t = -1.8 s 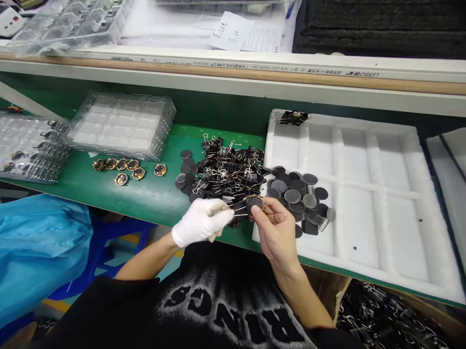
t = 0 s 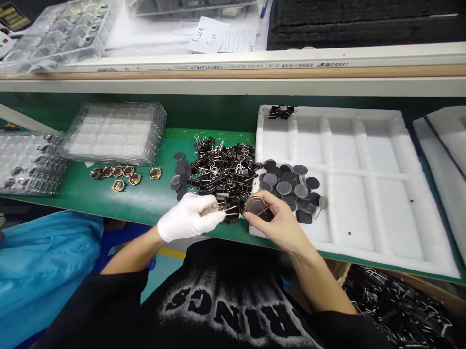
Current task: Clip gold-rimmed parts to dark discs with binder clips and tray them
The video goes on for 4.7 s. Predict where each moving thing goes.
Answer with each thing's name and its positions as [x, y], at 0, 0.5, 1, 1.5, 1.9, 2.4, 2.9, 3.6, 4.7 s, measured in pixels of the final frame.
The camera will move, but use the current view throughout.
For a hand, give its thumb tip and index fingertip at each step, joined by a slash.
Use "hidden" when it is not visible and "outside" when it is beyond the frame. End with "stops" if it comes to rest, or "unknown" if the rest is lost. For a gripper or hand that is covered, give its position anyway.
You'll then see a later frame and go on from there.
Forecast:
gold-rimmed part with dark disc: [255, 207] [255, 223] [257, 211] [276, 196] [283, 191] [282, 151] [281, 118] stops
black binder clip: [267, 213] [264, 225] [277, 212] [288, 200] [294, 195] [290, 155] [287, 120] stops
black binder clip: [232, 210] [239, 223] [241, 207] [262, 193] [271, 189] [272, 149] [273, 118] stops
gold-rimmed part: [155, 174] [155, 174] [155, 174] [155, 174] [155, 174] hidden hidden [162, 176] [245, 213]
dark disc: hidden hidden hidden hidden hidden hidden hidden [308, 177] [247, 211]
left hand: [220, 211]/[206, 217] [233, 225]/[208, 220] [245, 202]/[240, 216] [279, 193]/[274, 194] [292, 189]/[274, 189] unknown
right hand: [244, 213]/[247, 208] [249, 232]/[245, 229] [264, 213]/[253, 208] [297, 208]/[304, 174] [301, 194]/[303, 180] [306, 180]/[308, 169] [305, 181]/[303, 170] [311, 176]/[310, 172] [241, 215]/[237, 210]

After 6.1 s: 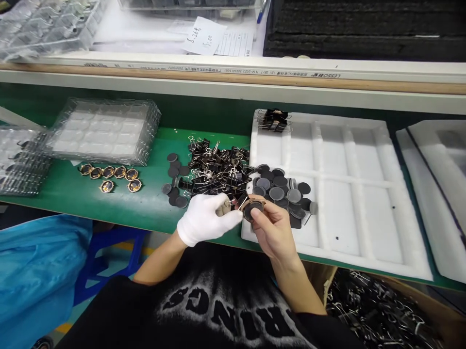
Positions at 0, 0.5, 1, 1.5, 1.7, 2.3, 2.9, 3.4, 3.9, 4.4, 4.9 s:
gold-rimmed part: [252, 207] [262, 197] [255, 196] [271, 199] [248, 205] [245, 229] [258, 221] [258, 215] [255, 219] [257, 213] [283, 123]
dark disc: [253, 210] [263, 198] [256, 197] [271, 200] [248, 206] [247, 234] [260, 225] [259, 217] [255, 218] hidden hidden
black binder clip: [241, 202] [249, 210] [245, 207] [264, 213] [246, 219] [240, 216] [257, 234] [261, 230] [268, 221] [281, 166] [291, 126]
black binder clip: hidden hidden hidden [200, 187] [204, 184] [221, 218] [247, 206] [241, 207] [243, 217] [246, 207] [274, 121]
left hand: [239, 210]/[220, 215] [240, 218]/[223, 225] [240, 215]/[231, 227] [206, 186]/[199, 183] [213, 182]/[207, 190] [232, 228]/[211, 218] [229, 210]/[225, 205] [232, 208]/[216, 212] [231, 213]/[215, 218] [240, 192]/[238, 209] [274, 129]/[266, 125]
right hand: [251, 208]/[246, 203] [265, 195]/[260, 196] [254, 196]/[251, 197] [275, 197]/[265, 200] [249, 204]/[242, 200] [246, 232]/[233, 227] [262, 223]/[248, 223] [259, 214]/[246, 214] [245, 225]/[244, 224] [254, 212]/[249, 212] [298, 195]/[305, 183]

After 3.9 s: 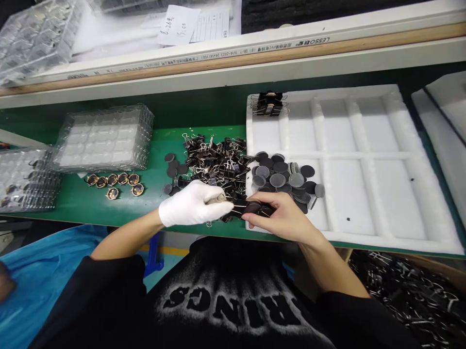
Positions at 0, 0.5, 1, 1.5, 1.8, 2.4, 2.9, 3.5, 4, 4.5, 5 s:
gold-rimmed part: [253, 208] [254, 203] [275, 105] [270, 109] [267, 116] stops
black binder clip: [267, 209] [276, 151] [284, 107] [277, 110] [275, 116] stops
black binder clip: [240, 208] [241, 197] [266, 105] [262, 109] [259, 116] stops
gold-rimmed part: hidden hidden hidden hidden hidden hidden [142, 196] [189, 196] [209, 208] [226, 208] [217, 202]
dark disc: hidden hidden hidden hidden [300, 183] [303, 189] [215, 215] [206, 206] [211, 207] [227, 208] [218, 204]
black binder clip: hidden hidden hidden hidden hidden hidden hidden hidden hidden [183, 185] [173, 188]
left hand: [228, 206]/[213, 212] [233, 184]/[234, 200] [266, 113]/[258, 110] [254, 116]/[245, 107] [251, 123]/[240, 125] [158, 194]/[157, 184] [152, 193]/[135, 187] [180, 193]/[187, 189] [215, 209]/[222, 200] [187, 187]/[181, 196] [170, 183]/[171, 197]
right hand: [242, 216]/[242, 215] [252, 201]/[247, 202] [299, 179]/[305, 165] [299, 182]/[296, 175] [297, 181]/[294, 176] [296, 191]/[309, 176] [216, 217]/[209, 204] [211, 207]/[206, 197] [225, 219]/[215, 206] [228, 205]/[227, 203] [211, 204]/[214, 204]

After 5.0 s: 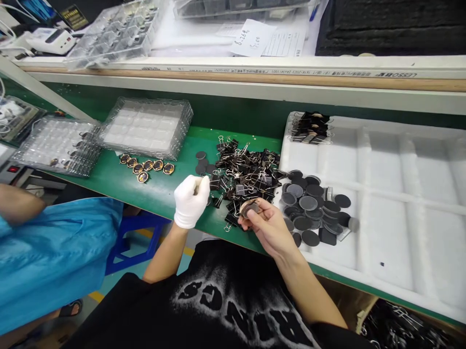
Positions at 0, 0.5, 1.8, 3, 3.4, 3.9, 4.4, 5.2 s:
gold-rimmed part: [250, 208] [255, 210] [271, 206] [254, 215] [257, 210] [272, 207] [271, 207] [273, 203]
dark disc: [250, 210] [256, 212] [271, 207] [255, 217] [258, 213] [272, 208] [271, 208] hidden
black binder clip: [206, 184] [236, 199] [255, 209] [247, 204] hidden hidden hidden [285, 211]
black binder clip: hidden hidden hidden hidden hidden [248, 186] [252, 191] [265, 194]
left hand: [205, 179]/[202, 193] [236, 207]/[226, 202] [241, 211]/[237, 219] [238, 211]/[229, 208] [248, 202]/[248, 189] [243, 189]/[242, 176] [242, 186]/[246, 185] [255, 195]/[257, 177]
right hand: [246, 209]/[245, 209] [250, 213]/[256, 212] [265, 205]/[267, 202] [251, 216]/[243, 211] [255, 213]/[250, 207] [269, 210]/[263, 201] [263, 208]/[258, 204] [271, 208]/[266, 199]

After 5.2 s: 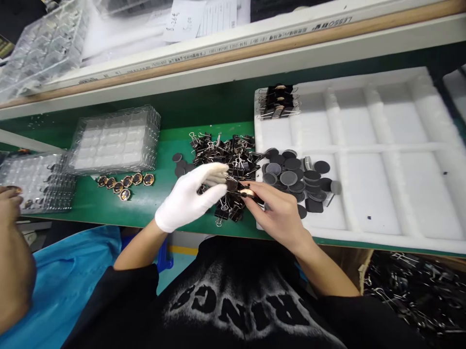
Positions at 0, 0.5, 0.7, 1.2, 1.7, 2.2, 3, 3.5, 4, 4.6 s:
gold-rimmed part: [246, 191] [270, 184] [280, 143] [279, 115] [283, 112] [281, 111] [279, 113] [273, 120] stops
black binder clip: [257, 197] [286, 182] [294, 139] [286, 116] [291, 115] [289, 113] [286, 114] [282, 120] stops
black binder clip: [232, 185] [253, 183] [262, 144] [268, 116] [273, 113] hidden hidden [264, 121] stops
gold-rimmed part: hidden hidden hidden hidden hidden hidden hidden hidden [149, 183] [159, 182]
dark disc: hidden hidden hidden hidden hidden hidden hidden hidden [292, 173] [220, 201]
left hand: [226, 188]/[227, 169] [249, 181]/[249, 181] [262, 148]/[257, 139] [266, 122]/[259, 118] [274, 116]/[264, 116] [274, 118]/[266, 117] [270, 121]/[267, 116] [153, 163]/[158, 158] [153, 188]/[142, 175] [163, 182]/[160, 177]
right hand: [247, 196]/[240, 188] [271, 197]/[311, 151] [300, 187]/[311, 162] [316, 186]/[312, 174] [313, 180]/[309, 173] [308, 168]/[304, 156] [303, 165]/[295, 155] unknown

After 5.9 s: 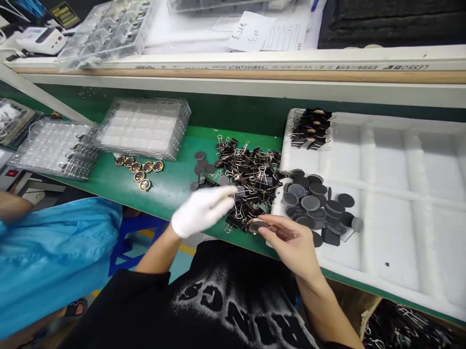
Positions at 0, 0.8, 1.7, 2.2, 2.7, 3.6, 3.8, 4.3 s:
gold-rimmed part: [257, 227] [247, 229] [283, 205] [274, 207] [291, 212] [263, 218] [267, 218] [273, 225]
dark disc: [258, 226] [248, 231] [284, 206] [275, 208] [292, 214] [264, 220] [268, 219] [274, 226]
black binder clip: hidden [248, 211] [263, 211] [259, 214] [278, 223] [263, 234] [267, 233] [289, 231]
black binder clip: hidden hidden hidden hidden hidden [246, 213] [248, 211] [256, 219]
left hand: [232, 200]/[238, 189] [243, 214]/[237, 212] [251, 213]/[238, 222] [249, 217]/[238, 229] [226, 197]/[218, 199] [243, 207]/[239, 218] [246, 211]/[235, 216] [242, 211]/[224, 215]
right hand: [259, 227]/[258, 218] [248, 231]/[247, 221] [287, 206]/[290, 200] [273, 209]/[276, 201] [291, 210]/[285, 208] [259, 221]/[252, 216] [266, 219]/[258, 217] [267, 228]/[260, 230]

